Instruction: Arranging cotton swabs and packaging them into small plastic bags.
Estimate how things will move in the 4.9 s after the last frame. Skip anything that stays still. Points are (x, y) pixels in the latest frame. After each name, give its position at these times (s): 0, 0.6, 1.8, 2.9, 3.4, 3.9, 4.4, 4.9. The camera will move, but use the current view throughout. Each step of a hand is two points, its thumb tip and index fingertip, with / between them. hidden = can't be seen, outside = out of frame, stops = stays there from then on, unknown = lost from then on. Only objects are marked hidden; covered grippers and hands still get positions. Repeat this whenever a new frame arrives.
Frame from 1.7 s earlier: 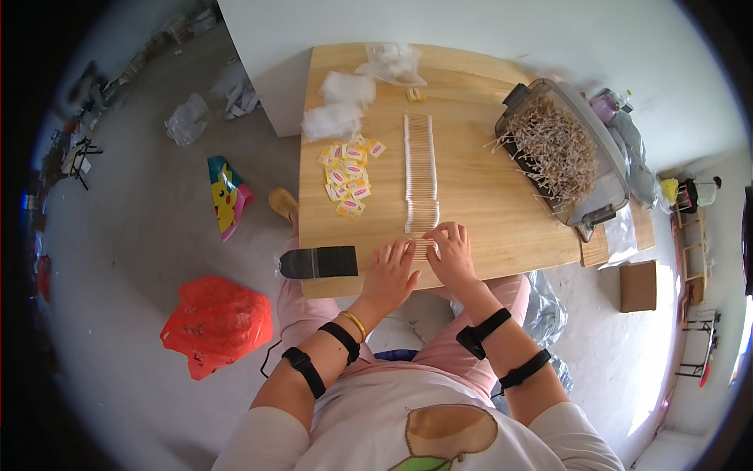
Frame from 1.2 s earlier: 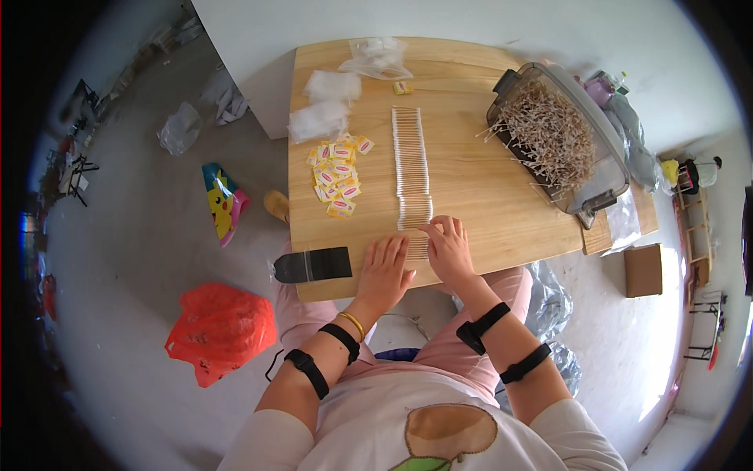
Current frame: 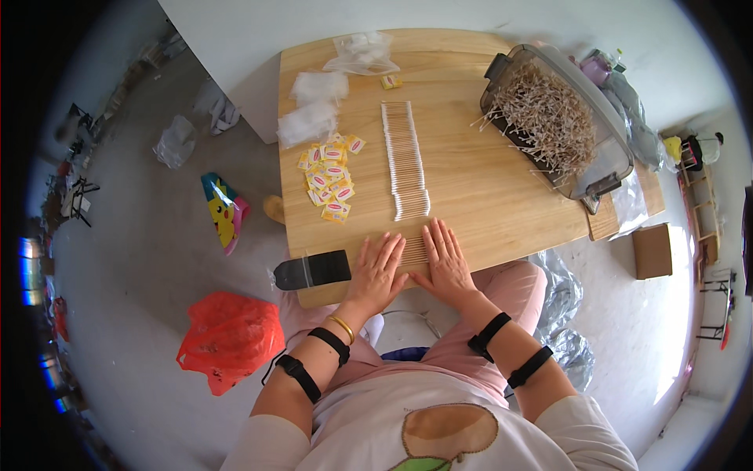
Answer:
bunch of cotton swabs: (413, 251) (404, 253) (406, 252) (405, 252) (404, 252) (405, 252) (405, 253) (341, 264)

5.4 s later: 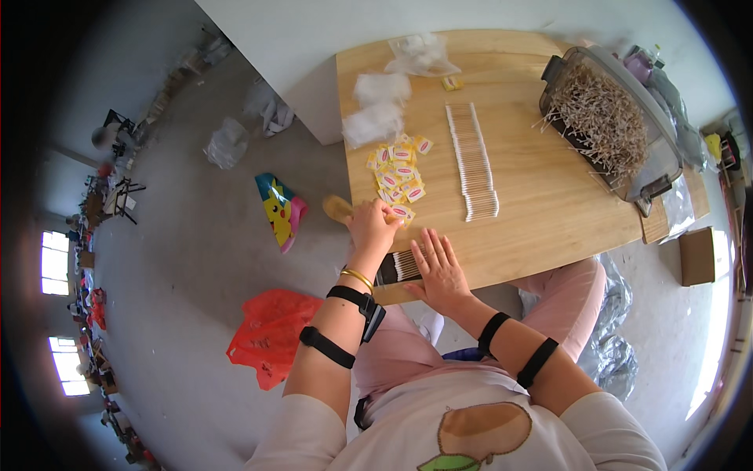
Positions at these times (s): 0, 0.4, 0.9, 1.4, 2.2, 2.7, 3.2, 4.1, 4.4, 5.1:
bunch of cotton swabs: (409, 264) (409, 265) (411, 263) (410, 265) (410, 268) (407, 264) (395, 267) (377, 271) (371, 271) (369, 273)
yellow paper label: (401, 214) (398, 220) (399, 218) (379, 231) (403, 263) (401, 260) (390, 260) (370, 269) stops
small clear plastic bag: (362, 273) (362, 273) (362, 273) (362, 273) hidden hidden (375, 264) (355, 273) stops
left hand: (400, 224)/(389, 215) (396, 225)/(384, 216) (395, 222)/(382, 215) (374, 232)/(371, 233) (399, 256)/(390, 249) (383, 270)/(371, 271) (379, 265)/(371, 268) (363, 272)/(339, 259) (371, 274)/(357, 263) (364, 258)/(343, 242)

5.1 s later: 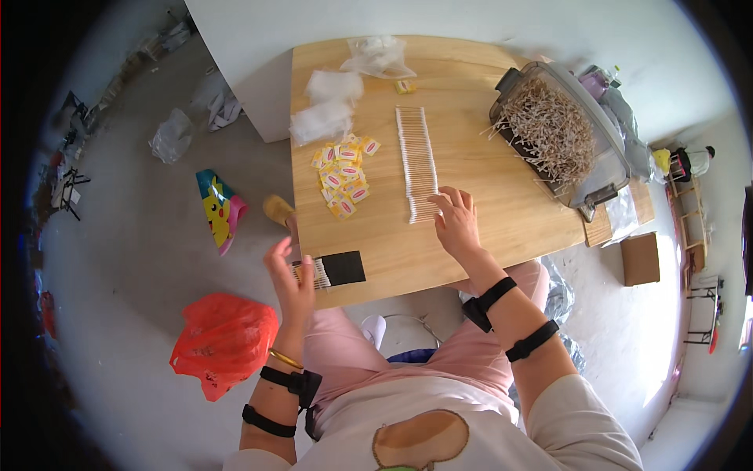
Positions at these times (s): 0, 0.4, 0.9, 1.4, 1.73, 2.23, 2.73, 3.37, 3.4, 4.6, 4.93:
bunch of cotton swabs: (424, 211) (421, 210) (423, 225) (421, 232) (422, 229) (422, 233) (409, 237) (391, 249) (379, 254) (327, 270) (318, 270)
left hand: (306, 259)/(285, 242) (404, 256)/(396, 228) (430, 245)/(414, 209) (424, 257)/(412, 221) (426, 253)/(412, 217) (423, 259)/(410, 223) (418, 255)/(388, 215) (314, 255)/(284, 236) (305, 258)/(280, 243) (285, 256)/(292, 273) (291, 253)/(297, 267)
right hand: (440, 219)/(430, 199) (438, 206)/(426, 198) (430, 217)/(421, 211) (441, 212)/(429, 199) (441, 222)/(428, 208) (426, 253)/(437, 215) (408, 255)/(421, 215) (386, 267)/(398, 224) (380, 269)/(390, 227) (339, 290)/(348, 244) (319, 300)/(333, 249)

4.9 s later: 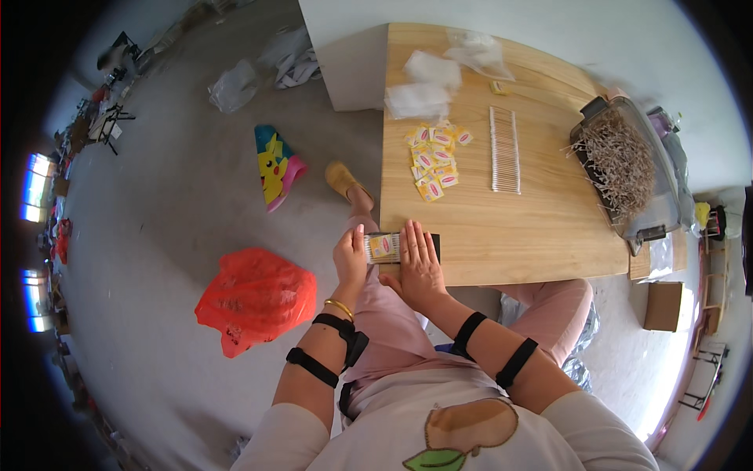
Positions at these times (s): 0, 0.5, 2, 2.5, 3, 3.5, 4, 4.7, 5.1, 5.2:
yellow paper label: (380, 247) (381, 248) (381, 248) (364, 249) (370, 249) (368, 249) (364, 252) (371, 252) (365, 251) (365, 251)
small clear plastic bag: (378, 248) (375, 250) (367, 249) (360, 249) (368, 250) (366, 250) (358, 253) (366, 253) (358, 252) (358, 252)
bunch of cotton swabs: (391, 247) (385, 249) (385, 249) (371, 250) hidden hidden hidden hidden hidden hidden
bunch of cotton swabs: hidden (498, 184) (472, 235) (442, 235) (402, 249) (386, 250) (371, 253) (381, 252) hidden hidden
left hand: (359, 225)/(359, 240) (349, 218)/(350, 212) (486, 261)/(476, 220) (348, 229)/(335, 221) (349, 227)/(362, 241) (351, 225)/(356, 247) (327, 230)/(336, 240) (356, 234)/(357, 233) (423, 231)/(418, 229) (443, 231)/(441, 221)
right hand: (379, 277)/(405, 229) (490, 199)/(497, 180) (473, 250)/(493, 214) (438, 259)/(463, 217) (396, 273)/(415, 229) (392, 274)/(414, 230) (459, 211)/(469, 183) (503, 165)/(494, 150) stops

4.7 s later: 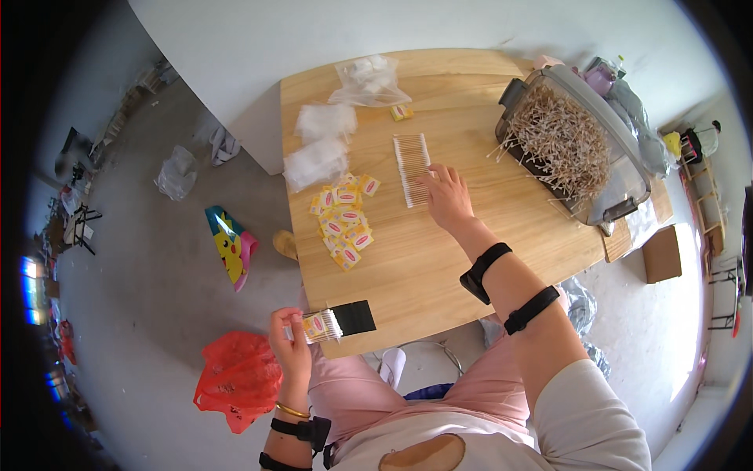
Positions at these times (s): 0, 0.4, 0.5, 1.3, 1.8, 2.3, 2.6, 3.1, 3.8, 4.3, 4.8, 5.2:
bunch of cotton swabs: (418, 190) (417, 190) (418, 192) (428, 242) (417, 242) stops
left hand: (294, 315)/(295, 313) (350, 301)/(347, 298) (372, 294)/(367, 284) (434, 262)/(415, 223) (428, 258)/(398, 223) (414, 265)/(387, 234) (410, 274)/(395, 244) (412, 265)/(398, 239) (413, 267)/(398, 246) (412, 268)/(400, 248) stops
right hand: (433, 193)/(419, 179) (432, 186)/(419, 178) (433, 187)/(420, 179) (438, 262)/(446, 227) (413, 262)/(428, 220) (413, 258)/(427, 219) unknown

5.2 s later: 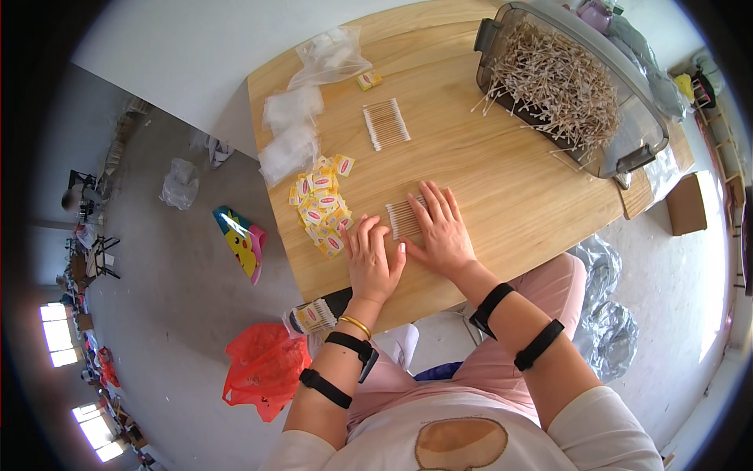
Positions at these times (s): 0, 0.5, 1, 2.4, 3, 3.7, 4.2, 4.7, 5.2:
yellow paper label: (309, 316) (309, 316) (309, 316) (309, 316) (309, 316) (309, 316) (309, 316) (318, 307) (323, 305)
small clear plastic bag: (305, 318) (305, 318) (305, 318) (305, 318) (305, 318) (305, 318) (305, 318) (317, 308) (323, 305)
bunch of cotton swabs: (404, 219) (403, 219) (407, 217) (410, 219) (411, 222) (410, 222) (406, 222) (367, 285) (331, 304)
left hand: (402, 245)/(387, 231) (403, 245)/(388, 234) (402, 247)/(387, 233) (407, 245)/(390, 225) (412, 242)/(380, 208) (422, 240)/(387, 205) (372, 250)/(338, 223) (295, 301)/(296, 298) (296, 285)/(314, 282)
right hand: (403, 237)/(413, 195) (403, 237)/(413, 195) (414, 238)/(415, 217) (419, 190)/(410, 178) (426, 234)/(425, 200) (416, 241)/(423, 197) (401, 245)/(411, 198) (368, 305)/(361, 265) (339, 322)/(332, 282)

